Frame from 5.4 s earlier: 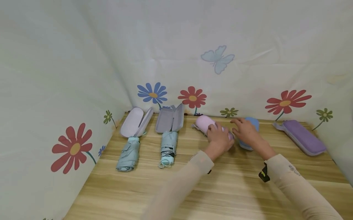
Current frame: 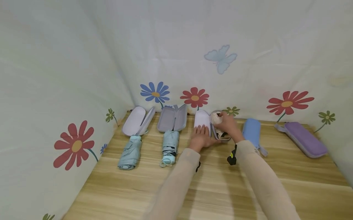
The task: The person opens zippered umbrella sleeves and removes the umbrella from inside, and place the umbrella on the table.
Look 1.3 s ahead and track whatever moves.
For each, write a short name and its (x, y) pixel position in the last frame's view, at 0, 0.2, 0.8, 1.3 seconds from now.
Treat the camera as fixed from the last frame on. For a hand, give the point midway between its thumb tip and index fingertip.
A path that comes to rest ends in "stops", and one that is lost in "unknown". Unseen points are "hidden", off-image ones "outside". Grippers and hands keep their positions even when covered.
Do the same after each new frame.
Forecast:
cream folded umbrella: (220, 125) (219, 122) (222, 131) (226, 159)
right hand: (213, 119) (213, 116) (215, 123) (217, 149)

